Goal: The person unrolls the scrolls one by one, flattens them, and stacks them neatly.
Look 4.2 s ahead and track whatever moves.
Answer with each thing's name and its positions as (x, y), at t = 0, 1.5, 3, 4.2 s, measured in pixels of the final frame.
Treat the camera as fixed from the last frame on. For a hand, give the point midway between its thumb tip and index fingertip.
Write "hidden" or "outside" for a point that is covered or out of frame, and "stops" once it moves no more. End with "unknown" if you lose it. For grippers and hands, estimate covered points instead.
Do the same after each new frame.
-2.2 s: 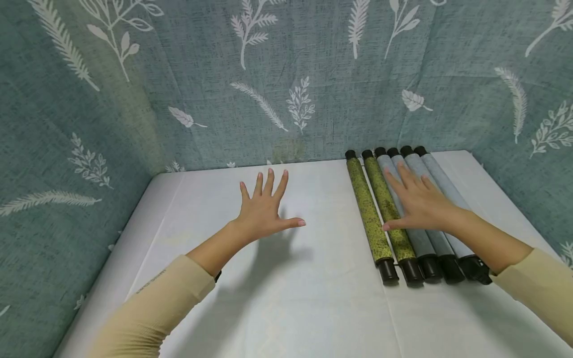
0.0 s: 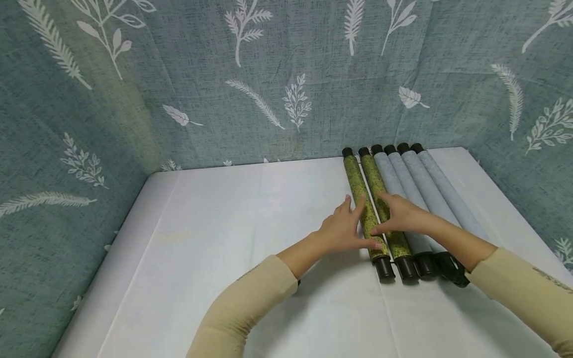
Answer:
green patterned scroll: (372, 204) (370, 204) (322, 198) (269, 210)
left hand: (365, 218) (372, 218) (326, 212) (267, 221)
right hand: (365, 210) (360, 208) (311, 203) (256, 212)

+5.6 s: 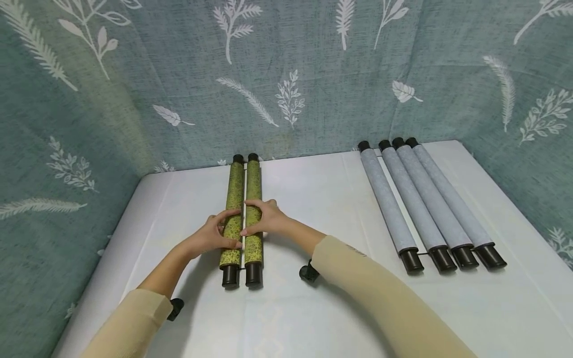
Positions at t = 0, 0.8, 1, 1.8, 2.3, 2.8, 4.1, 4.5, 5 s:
left hand: (234, 225) (231, 226) (232, 226) (230, 227) (224, 227) (225, 227) (219, 228) (214, 228) (212, 226)
right hand: (236, 216) (246, 214) (245, 214) (253, 212) (256, 211) (258, 214) (269, 212) (273, 211) (274, 214)

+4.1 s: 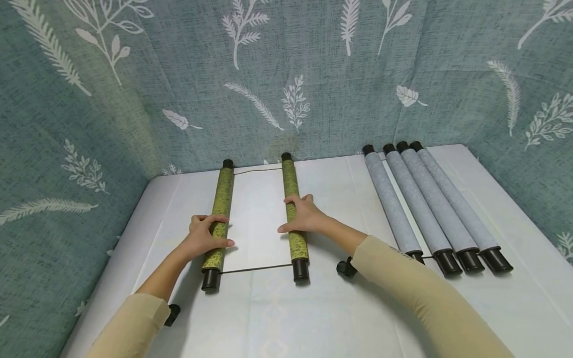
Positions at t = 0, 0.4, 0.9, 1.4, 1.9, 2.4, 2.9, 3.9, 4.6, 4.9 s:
left hand: (225, 229) (220, 229) (218, 227) (216, 226) (214, 227) (210, 228) (206, 227) (201, 225) stops
right hand: (274, 213) (278, 213) (279, 216) (285, 213) (288, 215) (292, 216) (299, 213) (309, 211) stops

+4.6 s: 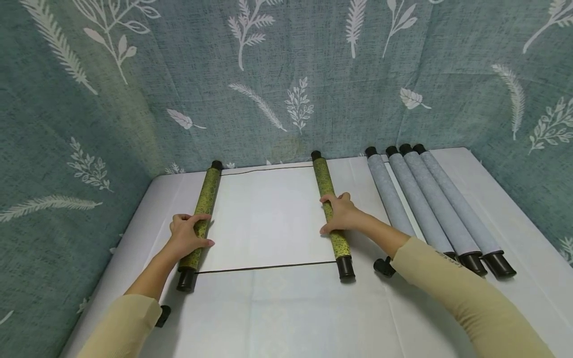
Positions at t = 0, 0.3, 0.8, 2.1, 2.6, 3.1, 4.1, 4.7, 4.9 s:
left hand: (205, 228) (200, 227) (196, 227) (192, 229) (194, 231) (187, 229) (185, 234) (176, 230) (170, 229)
right hand: (312, 214) (316, 213) (326, 211) (333, 212) (334, 215) (337, 215) stops

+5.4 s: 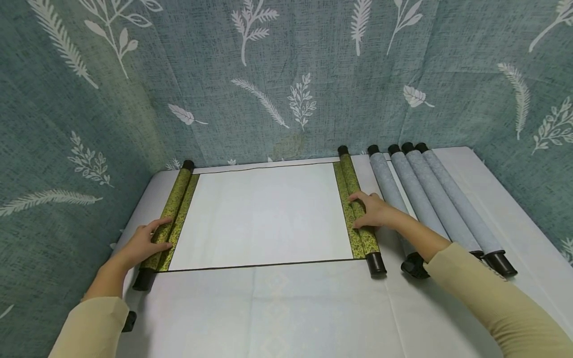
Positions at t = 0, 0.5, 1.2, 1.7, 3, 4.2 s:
left hand: (168, 230) (167, 230) (180, 223) (210, 219) (260, 213) (328, 210)
right hand: (342, 211) (342, 211) (344, 211) (347, 209) (399, 203) (405, 216)

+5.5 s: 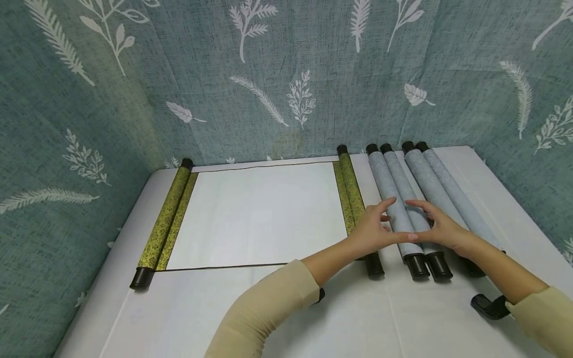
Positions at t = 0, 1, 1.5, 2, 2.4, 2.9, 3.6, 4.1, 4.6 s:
blue-gray scroll: (401, 202) (401, 203) (405, 204) (403, 200) (397, 193) (379, 191) (358, 193) (343, 193) (340, 195)
left hand: (396, 214) (413, 225) (425, 226) (423, 229) (418, 224) (398, 225) (372, 228) (357, 228) (348, 227)
right hand: (399, 218) (393, 215) (396, 213) (394, 212) (387, 206) (367, 206) (344, 211) (330, 211) (330, 210)

